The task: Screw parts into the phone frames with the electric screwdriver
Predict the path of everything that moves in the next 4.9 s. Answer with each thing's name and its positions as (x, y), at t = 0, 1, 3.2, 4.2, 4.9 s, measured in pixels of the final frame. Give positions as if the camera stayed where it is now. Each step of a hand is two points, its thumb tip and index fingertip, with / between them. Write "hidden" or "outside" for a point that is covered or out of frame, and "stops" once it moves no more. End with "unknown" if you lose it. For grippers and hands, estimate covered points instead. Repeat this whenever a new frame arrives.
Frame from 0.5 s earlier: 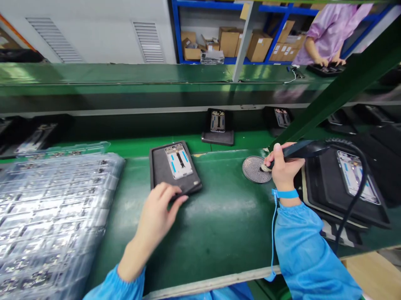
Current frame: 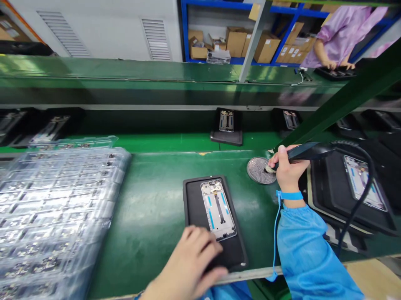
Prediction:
electric screwdriver: (301, 153) (249, 162) (265, 178) (280, 171) (284, 171)
small dark phone part: hidden hidden (9, 243) (232, 228) (233, 231)
left hand: (221, 259)/(220, 250) (216, 188)/(220, 176) (23, 226)/outside (223, 229)/(227, 228) (220, 229)/(220, 233)
right hand: (279, 145)/(286, 151) (222, 162)/(233, 163) (247, 174)/(260, 169) (251, 159)/(257, 164) (248, 162)/(257, 165)

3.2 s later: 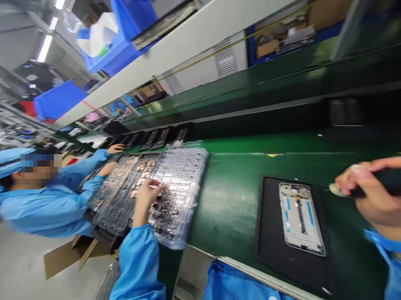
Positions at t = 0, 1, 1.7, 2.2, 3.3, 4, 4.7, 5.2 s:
electric screwdriver: (379, 183) outside outside outside outside outside (371, 205) outside
black tray with phone frame: (294, 233) (294, 233) (294, 233) (294, 233) (294, 233) (294, 233) (294, 233) (286, 176)
small dark phone part: (163, 188) (311, 234) (314, 237) (311, 215) (311, 215) (311, 215) hidden hidden
left hand: (165, 183)/(159, 186) (297, 235)/(304, 236) (294, 234)/(294, 237) (302, 230)/(299, 213) (299, 213)/(304, 200) (302, 212)/(313, 204) (300, 208)/(315, 200) (299, 218)/(290, 181)
right hand: (339, 172)/(369, 172) (349, 156)/(364, 164) (342, 159)/(363, 165) outside (400, 154)/outside (342, 188)/(356, 193) (308, 201)/(325, 201) (325, 197)/(342, 201)

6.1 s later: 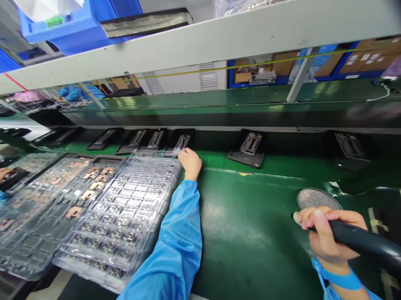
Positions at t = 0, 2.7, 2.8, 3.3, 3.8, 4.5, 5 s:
electric screwdriver: (354, 238) (348, 212) (344, 213) (349, 221) (350, 220) (355, 222) (356, 221)
black tray with phone frame: (182, 141) (226, 217) stops
small dark phone part: hidden (119, 180) (170, 206) (236, 217) (249, 243) (250, 245) (251, 246)
left hand: (195, 159)/(190, 152) (130, 174)/(132, 180) (167, 201)/(171, 204) (234, 216)/(235, 219) (242, 244)/(249, 245) (244, 245)/(249, 247) (241, 243)/(240, 245)
right hand: (310, 212)/(323, 220) (311, 194)/(319, 202) (309, 195)/(315, 203) (309, 201)/(318, 209) (307, 200)/(316, 207) (309, 200)/(319, 208) (311, 201)/(321, 209)

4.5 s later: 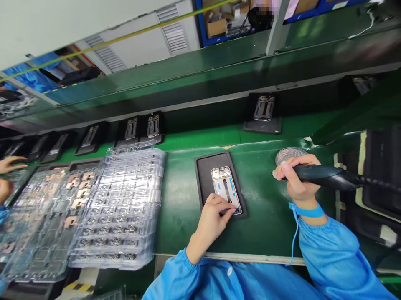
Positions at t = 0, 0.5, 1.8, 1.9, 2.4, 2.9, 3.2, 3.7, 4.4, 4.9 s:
electric screwdriver: (315, 174) (315, 174) (367, 159) (367, 160) (361, 161) (307, 183) (298, 184) (293, 191) (369, 159) (367, 156)
black tray with phone frame: (221, 187) (221, 187) (221, 187) (221, 187) (221, 187) (221, 187) (221, 187) (221, 187) (246, 192) (245, 193)
small dark phone part: (235, 210) (237, 210) (254, 193) stops
left hand: (233, 209)/(237, 210) (231, 208)/(230, 209) (243, 194)/(241, 170) (244, 193)/(242, 170) (245, 193)/(242, 170) (249, 196)/(246, 170) (251, 196)/(247, 169) (251, 187)/(244, 160) (242, 181)/(246, 172) (242, 181)/(247, 173)
right hand: (279, 164)/(288, 168) (280, 165)/(290, 168) (326, 149)/(339, 154) (325, 150)/(337, 156) (315, 151)/(331, 157) (277, 184)/(281, 183) (267, 186)/(274, 185) (259, 191)/(270, 189) (332, 147)/(349, 153) (326, 146)/(344, 152)

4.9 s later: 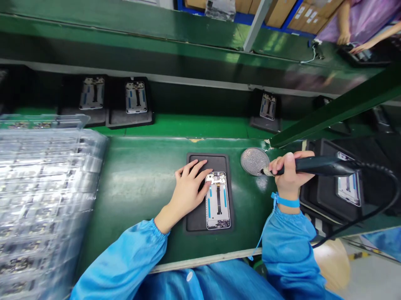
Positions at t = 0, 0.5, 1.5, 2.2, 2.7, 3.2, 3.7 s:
electric screwdriver: (311, 165) (312, 167) (262, 171) (255, 172) (296, 175) (314, 164) (311, 162)
black tray with phone frame: (209, 193) (209, 193) (209, 193) (209, 193) (216, 156) (224, 109) (224, 109)
black tray with phone frame: (131, 102) (131, 102) (131, 102) (131, 102) (131, 102) (163, 101) (186, 154)
left hand: (207, 181)/(212, 172) (209, 182)/(214, 174) (212, 184)/(216, 177) (216, 200)/(214, 175) (217, 185)/(216, 163) (160, 128)/(159, 123) (181, 182)/(182, 183)
right hand: (286, 153)/(295, 159) (288, 155)/(296, 162) (232, 168)/(240, 169) (221, 172)/(232, 171) (276, 164)/(283, 166) (295, 151)/(299, 158) (289, 149)/(294, 155)

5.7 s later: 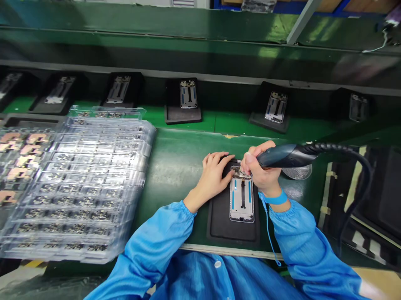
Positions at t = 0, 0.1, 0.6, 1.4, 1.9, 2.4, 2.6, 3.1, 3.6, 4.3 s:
electric screwdriver: (280, 156) (275, 157) (298, 164) (351, 179) (354, 180) (355, 178) (375, 172) (386, 172) (382, 171) (359, 191)
small dark phone part: hidden hidden (43, 174) (236, 225) (279, 220) (278, 218) (275, 206) stops
left hand: (230, 171)/(235, 159) (226, 173)/(230, 163) (85, 157)/(80, 158) (198, 193)/(192, 198) (237, 212)/(240, 214) (236, 213)/(241, 200) (238, 206)/(240, 200) (236, 196)/(240, 188) (238, 192)/(241, 184) (242, 188)/(244, 185)

